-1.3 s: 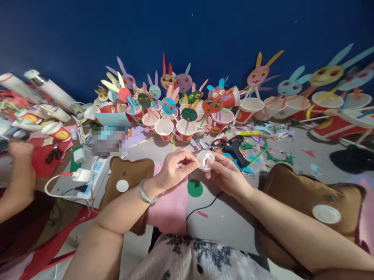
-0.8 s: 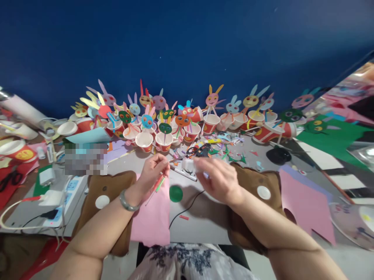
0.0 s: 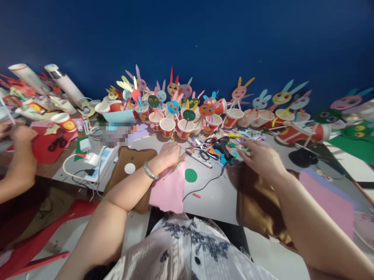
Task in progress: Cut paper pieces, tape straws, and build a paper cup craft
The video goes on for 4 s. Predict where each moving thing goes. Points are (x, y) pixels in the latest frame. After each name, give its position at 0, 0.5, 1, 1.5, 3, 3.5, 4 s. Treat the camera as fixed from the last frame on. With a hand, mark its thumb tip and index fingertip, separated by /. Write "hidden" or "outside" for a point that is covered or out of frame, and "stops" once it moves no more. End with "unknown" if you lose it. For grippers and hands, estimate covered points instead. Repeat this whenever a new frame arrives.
clear tape roll: (249, 147) (264, 148) stops
bunch of colored straws: (174, 168) (175, 169) (192, 148) (197, 141) (219, 163) (176, 173) (174, 173)
left hand: (185, 155)/(179, 157) (193, 161)/(185, 161) (200, 153)/(189, 156) (200, 151)/(188, 157) (227, 170)/(216, 177) (148, 138)/(143, 143) (124, 120)/(123, 118)
right hand: (239, 150)/(239, 144) (202, 166)/(200, 164) (193, 142)/(198, 149) (192, 141)/(197, 148) (230, 153)/(220, 148) (178, 163)/(174, 159) (180, 168)/(174, 163)

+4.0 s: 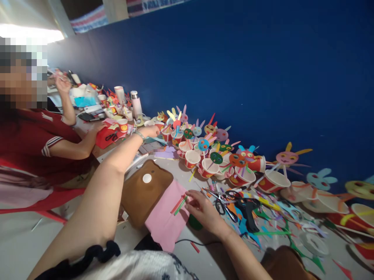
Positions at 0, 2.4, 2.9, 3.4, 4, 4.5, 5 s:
left hand: (159, 138)/(159, 136) (154, 141)/(152, 133) (154, 155)/(154, 142) (160, 145)/(154, 137) (153, 128)/(152, 128) stops

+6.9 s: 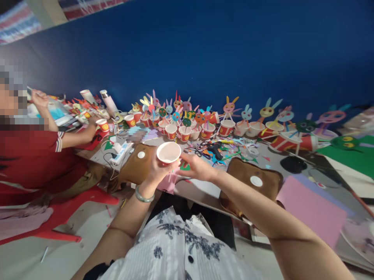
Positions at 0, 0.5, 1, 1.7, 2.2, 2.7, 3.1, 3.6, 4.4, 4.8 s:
red paper cup with yellow emblem: (169, 156) (178, 193) (179, 215) (206, 227) (189, 213) (186, 131) (187, 135) stops
small dark-handled scissors: hidden hidden hidden (217, 148) (211, 157) (203, 142) (199, 147) (195, 151) stops
left hand: (178, 161)/(167, 147) (187, 206)/(183, 184) (188, 228)/(183, 204) (214, 247)/(208, 219) (191, 230)/(199, 202) (185, 123)/(188, 126) (184, 129)/(190, 133) (184, 130)/(193, 139) stops
right hand: (177, 173)/(173, 161) (209, 156)/(208, 156) unknown

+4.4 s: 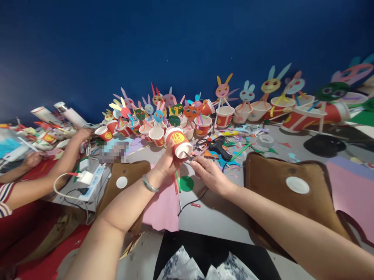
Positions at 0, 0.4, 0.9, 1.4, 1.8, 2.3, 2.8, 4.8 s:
left hand: (173, 136)/(185, 142) (171, 135)/(185, 142) (177, 137)/(185, 143) (179, 140)/(184, 144) (176, 137)/(184, 142) (171, 136)/(185, 142) (175, 139)/(184, 144) (174, 137)/(182, 141)

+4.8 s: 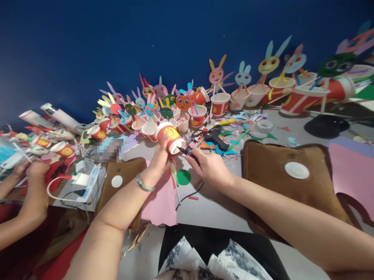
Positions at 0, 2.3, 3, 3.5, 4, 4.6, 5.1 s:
red paper cup with yellow emblem: (170, 138) (170, 138) (171, 138) (170, 139) (170, 140) (170, 140) (161, 133)
small dark-handled scissors: (185, 152) (185, 154) (184, 154) (185, 156) (186, 153) (187, 152) (197, 139)
left hand: (165, 131)/(176, 135) (171, 135)/(175, 138) (176, 136)/(176, 139) (176, 136)/(175, 139) (176, 136)/(175, 137) (177, 137)/(176, 137) (161, 130)/(168, 129)
right hand: (185, 156)/(190, 158) (184, 156)/(192, 163) (185, 154)/(193, 162) (185, 155)/(192, 163) (185, 155)/(192, 160) (185, 156)/(192, 160) (196, 145)/(200, 150)

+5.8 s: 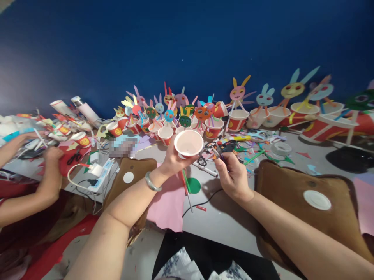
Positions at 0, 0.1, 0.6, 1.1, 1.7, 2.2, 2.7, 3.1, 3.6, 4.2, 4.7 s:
red paper cup with yellow emblem: (188, 145) (186, 145) (193, 151) (196, 154) (197, 155) (193, 151) (194, 151) (194, 152) (196, 153) (194, 151) (193, 151)
small dark-handled scissors: (217, 154) (216, 154) (212, 157) (207, 155) (206, 155) (202, 157) stops
left hand: (198, 155)/(187, 136) (197, 152)/(191, 138) (196, 150)/(198, 143) (198, 154)/(198, 139) (196, 159)/(196, 137) (193, 156)/(190, 134) (195, 157)/(189, 139) (196, 158)/(190, 139) (200, 161)/(192, 143) (196, 159)/(190, 141) (196, 155)/(189, 140)
right hand: (216, 159)/(218, 162) (215, 159)/(218, 162) (212, 161)/(213, 164) (207, 161)/(209, 166) (207, 161)/(209, 165) (204, 162)/(204, 169) (205, 160)/(207, 174) (206, 160)/(207, 175) (207, 161)/(208, 175) (205, 161)/(206, 176) (205, 163)/(205, 177)

